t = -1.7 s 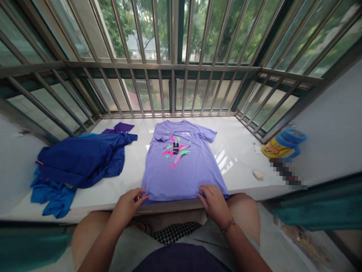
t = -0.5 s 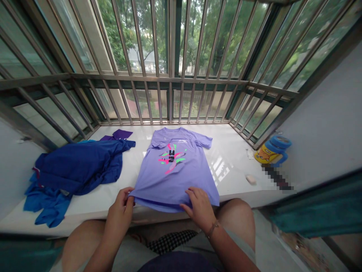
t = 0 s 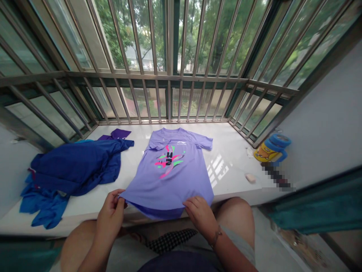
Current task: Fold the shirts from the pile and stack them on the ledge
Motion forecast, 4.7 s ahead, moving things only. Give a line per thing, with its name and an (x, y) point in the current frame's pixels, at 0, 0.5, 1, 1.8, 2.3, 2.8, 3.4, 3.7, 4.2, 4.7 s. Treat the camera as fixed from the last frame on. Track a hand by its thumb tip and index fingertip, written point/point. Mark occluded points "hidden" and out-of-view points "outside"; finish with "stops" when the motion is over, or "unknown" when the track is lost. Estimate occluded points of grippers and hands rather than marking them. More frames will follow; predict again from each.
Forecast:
lavender printed T-shirt: (172, 166) (173, 165) (173, 165) (174, 165) (176, 167) (175, 169) (175, 171) (172, 174) (175, 161) (178, 163)
left hand: (126, 195)/(124, 191) (127, 199)/(125, 195) (131, 196)/(133, 189) (143, 200)/(149, 194) (139, 208)/(143, 195) (132, 228)/(139, 214) (137, 224)/(138, 213) (129, 211)/(124, 203) (111, 157)/(106, 154) (117, 156)/(112, 164)
right hand: (186, 207)/(183, 205) (187, 211)/(186, 198) (151, 203)/(153, 195) (153, 198)/(148, 193) (162, 198)/(157, 195) (189, 205)/(177, 193) (192, 206)/(180, 191) (204, 199)/(194, 188) (231, 164)/(227, 161) (238, 164)/(236, 160)

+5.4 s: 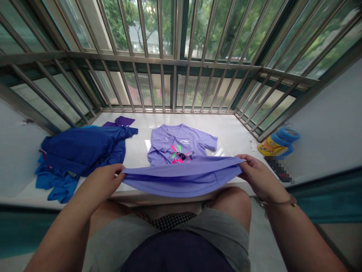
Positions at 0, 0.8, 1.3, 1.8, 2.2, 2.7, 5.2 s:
lavender printed T-shirt: (181, 161) (183, 163) (183, 163) (181, 156) (182, 157) (182, 155) (182, 86)
left hand: (126, 173)/(126, 175) (148, 187)/(157, 181) (153, 180)/(153, 181) unknown
right hand: (233, 160)/(233, 160) (226, 164)/(223, 164) (227, 160)/(227, 162) (235, 163)/(231, 153) (249, 158)/(241, 154) (249, 160)/(244, 161) (274, 30)/(252, 36)

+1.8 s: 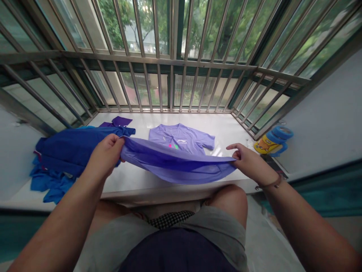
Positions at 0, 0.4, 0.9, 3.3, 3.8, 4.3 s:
lavender printed T-shirt: (179, 156) (179, 156) (179, 154) (178, 88) (175, 118) (175, 158)
right hand: (231, 161)/(227, 152) (245, 156)/(237, 153) (244, 158)/(239, 159) (266, 31)/(245, 37) (244, 134)/(244, 127) (221, 187)/(215, 181)

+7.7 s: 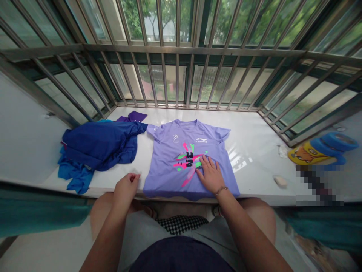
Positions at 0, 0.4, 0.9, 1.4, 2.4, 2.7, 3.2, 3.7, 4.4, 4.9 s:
lavender printed T-shirt: (189, 162) (189, 161) (188, 161) (189, 166) (182, 170) stops
left hand: (138, 174)/(138, 180) (150, 171)/(148, 174) (161, 166)/(155, 157) (170, 168)/(168, 157) (216, 157)/(215, 148) (216, 157)/(215, 148) (216, 157)/(215, 148) (216, 157)/(215, 148) (209, 144)/(209, 139) (202, 140)/(200, 133)
right hand: (198, 169)/(200, 158) (198, 169)/(200, 158) (197, 171)/(200, 160) (198, 184)/(200, 169) (230, 137)/(228, 141) (235, 137)/(233, 143) (235, 139)/(235, 143) (235, 147)/(237, 142) (232, 142)/(234, 142) (238, 143)/(237, 146)

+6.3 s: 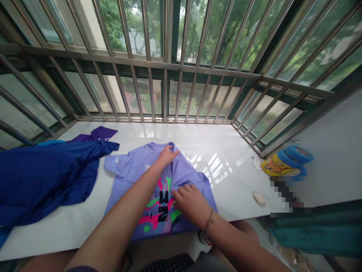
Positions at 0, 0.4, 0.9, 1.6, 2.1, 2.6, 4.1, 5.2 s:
left hand: (176, 150)/(173, 148) (186, 172)/(185, 165) (183, 193)/(187, 188) (170, 192)/(172, 194) (182, 182)/(186, 182) (201, 196)/(203, 184) (174, 146)/(172, 144) (183, 159)/(185, 155)
right hand: (175, 201)/(176, 197) (204, 187)/(202, 183) (211, 179)/(209, 177) (198, 201)/(196, 198) (206, 186)/(204, 179) (213, 178)/(212, 176) (194, 193)/(197, 178) (199, 188)/(202, 177)

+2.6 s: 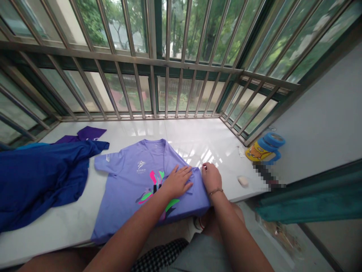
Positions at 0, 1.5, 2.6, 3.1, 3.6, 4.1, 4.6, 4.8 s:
left hand: (192, 184)/(194, 173) (165, 141)/(164, 139) (174, 152)/(176, 149) (176, 154)/(177, 154) (175, 153)/(176, 150) (179, 155)/(178, 148) stops
right hand: (203, 167)/(201, 166) (186, 182)/(188, 169) (190, 178)/(193, 167) (194, 165)/(195, 164) (189, 160)/(191, 158) (182, 170)/(186, 159) (189, 185)/(191, 179) (193, 185)/(193, 187)

